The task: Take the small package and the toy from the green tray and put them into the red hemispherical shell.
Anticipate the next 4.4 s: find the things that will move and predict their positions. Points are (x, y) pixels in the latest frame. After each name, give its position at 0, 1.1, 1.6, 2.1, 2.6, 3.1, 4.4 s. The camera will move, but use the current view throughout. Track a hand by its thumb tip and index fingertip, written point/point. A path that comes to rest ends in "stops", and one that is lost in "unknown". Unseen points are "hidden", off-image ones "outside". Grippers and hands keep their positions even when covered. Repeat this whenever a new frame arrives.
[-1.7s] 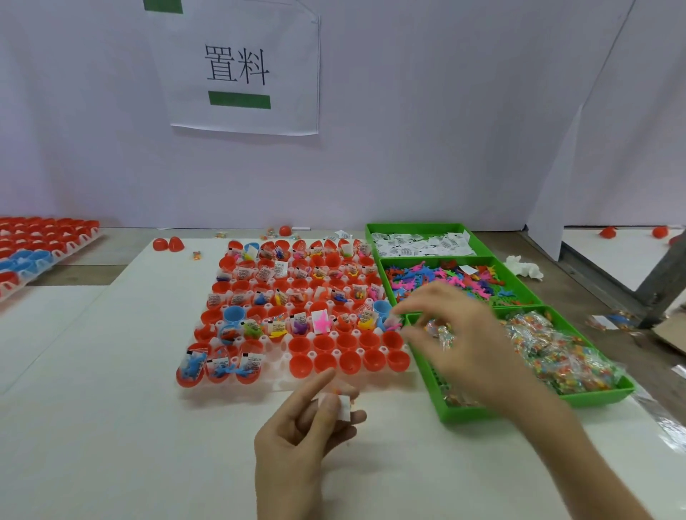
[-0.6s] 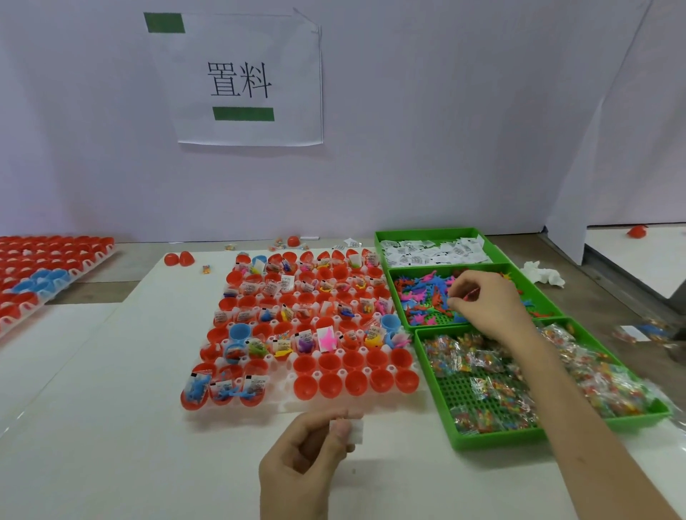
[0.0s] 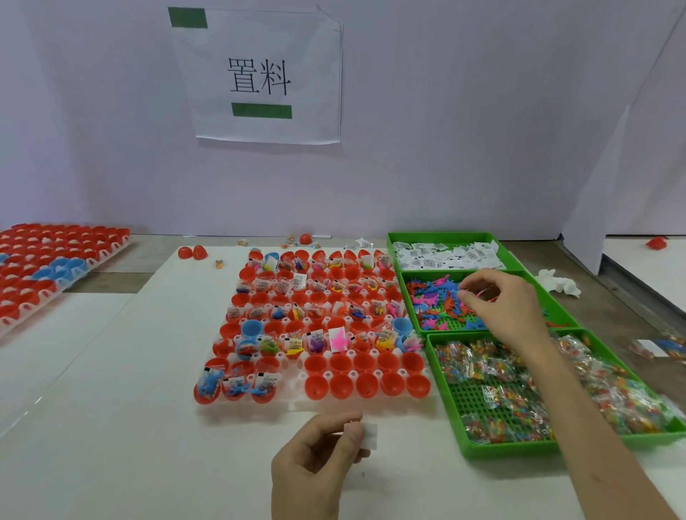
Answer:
small packet with white label: (366, 435) (352, 425) (336, 417) (332, 407) (321, 380) (318, 383) (322, 389)
blue plastic toy: hidden (414, 309) (335, 421) (331, 407) (320, 380) hidden (322, 388)
left hand: (355, 429)/(366, 424) (343, 426)/(348, 410) (327, 423)/(339, 415) (331, 419)/(338, 410) (302, 411)/(289, 386) (325, 421)/(305, 383) (327, 429)/(324, 383)
right hand: (456, 294)/(458, 291) (418, 312)/(418, 303) (337, 416)/(338, 399) (328, 411)/(335, 392) (328, 376)/(326, 372) (309, 381)/(310, 378) (333, 337)/(330, 328)

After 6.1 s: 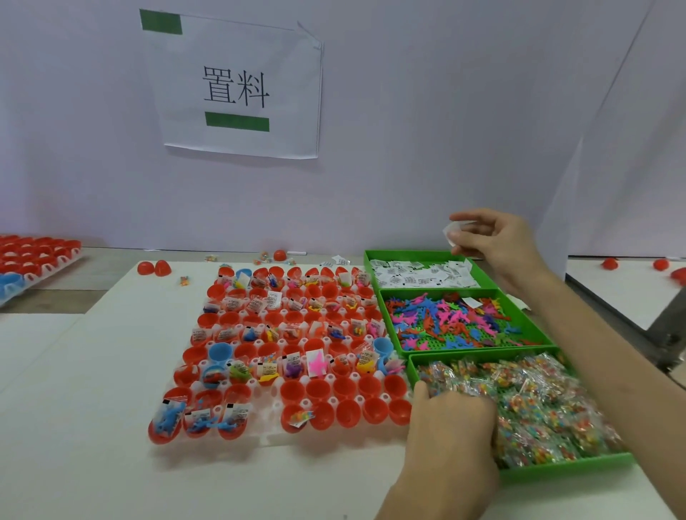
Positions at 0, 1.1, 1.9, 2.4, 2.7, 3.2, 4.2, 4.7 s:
white printed sachet: (456, 233) (411, 357) (409, 409) (400, 421) (408, 425) (391, 411) (359, 389) (359, 367)
clear candy packet: hidden (397, 378) (406, 412) (402, 423) (410, 427) (392, 413) (360, 391) (356, 370)
pink plastic toy: hidden hidden hidden (400, 318) (418, 295) (396, 327) (360, 391) (355, 371)
left hand: (478, 423)/(489, 417) (398, 391)/(395, 360) (402, 440)/(408, 411) (412, 461)/(409, 445) (419, 443)/(417, 425) (398, 416)/(403, 403) (361, 391)/(342, 363) (318, 393)/(289, 364)
right hand: (448, 235)/(448, 219) (408, 357)/(414, 343) (451, 327)/(436, 320) (396, 321)/(399, 318) (417, 300)/(414, 299) (397, 329)/(388, 318) (359, 391)/(346, 368) (357, 372)/(345, 351)

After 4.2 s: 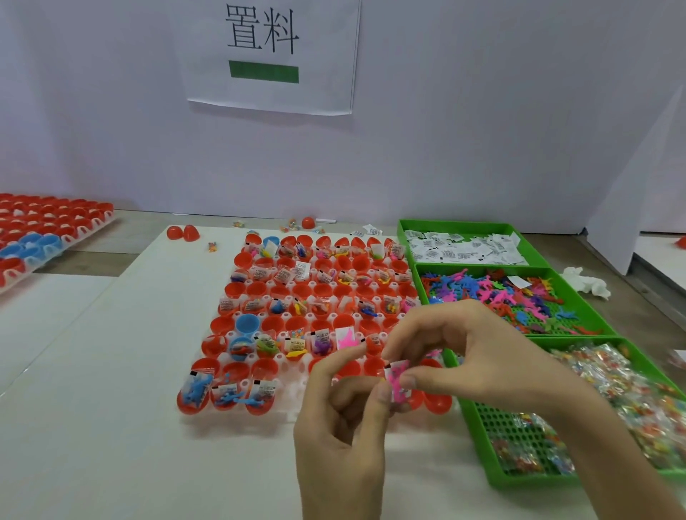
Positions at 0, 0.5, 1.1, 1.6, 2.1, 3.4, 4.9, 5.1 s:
white printed sachet: (397, 380) (395, 353) (356, 386) (353, 387) (351, 389) (353, 384) stops
clear candy packet: (398, 383) (393, 357) (357, 391) (354, 395) (352, 395) (352, 390) (347, 389) (346, 389)
pink plastic toy: (398, 383) (391, 357) (353, 389) (352, 390) (350, 395) (351, 393) (344, 390) (346, 390)
left hand: (398, 382)/(379, 352) (350, 380)/(319, 348) (301, 392)/(288, 375) (313, 382)/(310, 367) (315, 392)/(327, 369) (370, 386)/(355, 305) (357, 378)/(349, 295) (362, 378)/(350, 295)
right hand: (396, 380)/(383, 355) (393, 358)/(381, 335) (360, 385)/(340, 369) (352, 391)/(333, 373) (347, 404)/(329, 372) (357, 387)/(340, 363) (350, 390)/(336, 372) (357, 389)/(333, 364)

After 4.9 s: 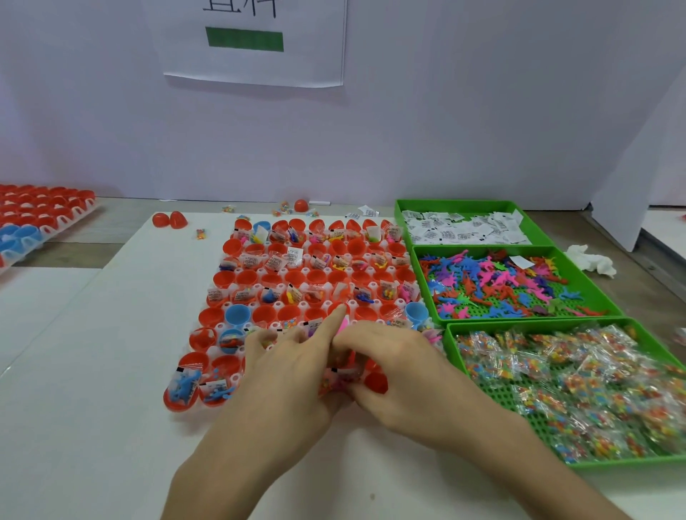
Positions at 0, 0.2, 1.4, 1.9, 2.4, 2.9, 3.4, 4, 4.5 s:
pink plastic toy: (339, 384) (341, 384) (353, 389) stops
white printed sachet: hidden hidden hidden (497, 235) (495, 209) (454, 256) (424, 257) (420, 275) (438, 286)
clear candy packet: hidden hidden hidden hidden (506, 333) (439, 277) (426, 266) (421, 279) (437, 289)
left hand: (353, 369)/(343, 282) (358, 369)/(343, 282) (521, 403)/(532, 390) (555, 385)/(545, 390) (495, 321)/(511, 346) (423, 263)/(445, 280) (430, 263)/(432, 256) (415, 267)/(411, 256) (437, 278)/(423, 249)
right hand: (346, 382)/(330, 364) (353, 382)/(327, 356) (475, 224)/(479, 221) (495, 239)/(489, 241) (489, 202)/(491, 203) (463, 260)/(467, 247) (440, 281)/(426, 271) (454, 302)/(471, 311) (455, 306)/(464, 311)

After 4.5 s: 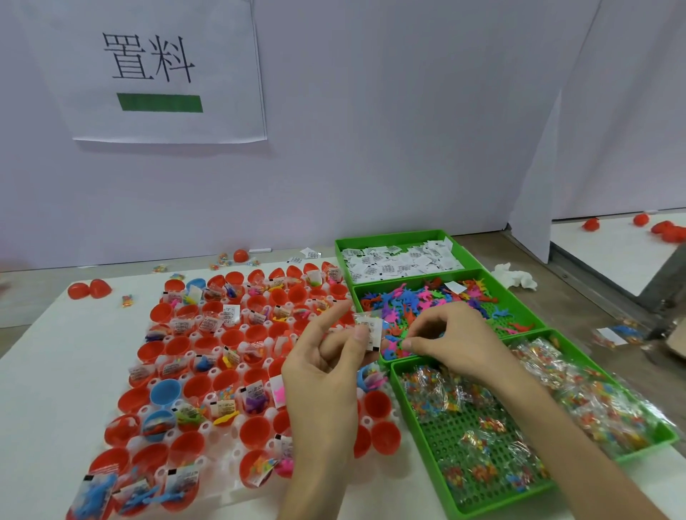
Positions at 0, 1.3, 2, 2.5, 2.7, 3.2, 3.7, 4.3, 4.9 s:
white printed sachet: (369, 332) (381, 335) (352, 378) (323, 441) (324, 444) (327, 439) (324, 448) hidden hidden
clear candy packet: (368, 336) (382, 342) (352, 381) (323, 443) (324, 447) (325, 442) hidden hidden hidden
pink plastic toy: (403, 345) (384, 341) (353, 380) (324, 442) (326, 447) (329, 438) hidden hidden hidden
left hand: (366, 325)/(350, 297) (380, 335)/(384, 332) (267, 298)/(292, 289) (225, 309)/(271, 308) (243, 303)/(290, 311) (336, 446)/(340, 384) (341, 444)/(343, 369) (345, 445)/(352, 378) (429, 398)/(446, 370)
right hand: (397, 343)/(405, 347) (379, 325)/(380, 327) (352, 381)/(353, 377) (319, 443)/(316, 438) (318, 454)/(312, 444) (330, 438)/(332, 426) (327, 450)/(320, 448) (330, 445)/(309, 432) (410, 268)/(409, 271)

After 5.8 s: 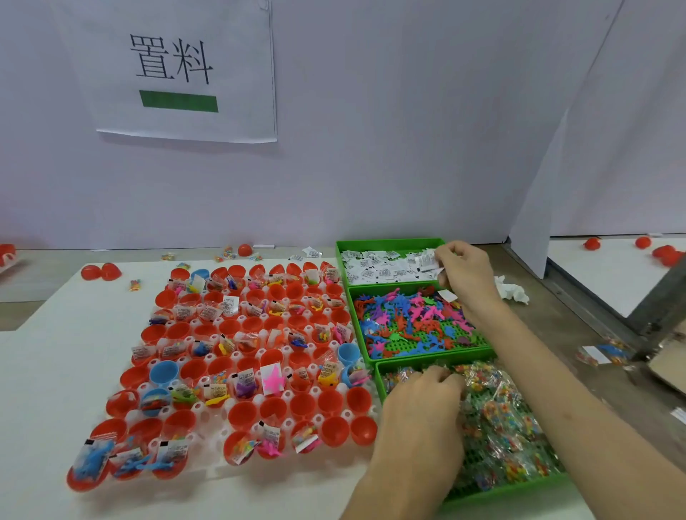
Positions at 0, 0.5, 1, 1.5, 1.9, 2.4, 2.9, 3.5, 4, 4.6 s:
white printed sachet: (432, 258) (447, 313) (391, 346) (382, 345) (373, 336) (369, 335) (371, 338) (373, 339) (370, 337) (368, 335)
clear candy packet: hidden (381, 387) (381, 335) (384, 352) (374, 341) (371, 342) (372, 345) (375, 346) (371, 344) (369, 342)
red plastic toy: hidden hidden hidden hidden hidden hidden hidden hidden (430, 309) (380, 337)
left hand: (448, 402)/(461, 382) (414, 372)/(418, 353) (385, 348)/(378, 326) (394, 355)/(395, 332) (380, 349)/(377, 328) (381, 345)/(371, 321) (376, 349)/(372, 326) (388, 346)/(376, 329) (375, 348)/(372, 326) (384, 346)/(368, 335)
right hand: (437, 253)/(434, 263) (453, 298)/(450, 308) (393, 327)/(381, 341) (382, 333)/(383, 336) (434, 298)/(427, 295) (420, 334)/(419, 326) (421, 336)/(415, 321) (416, 333)/(402, 320) (425, 308)/(421, 309) (383, 327)/(376, 311)

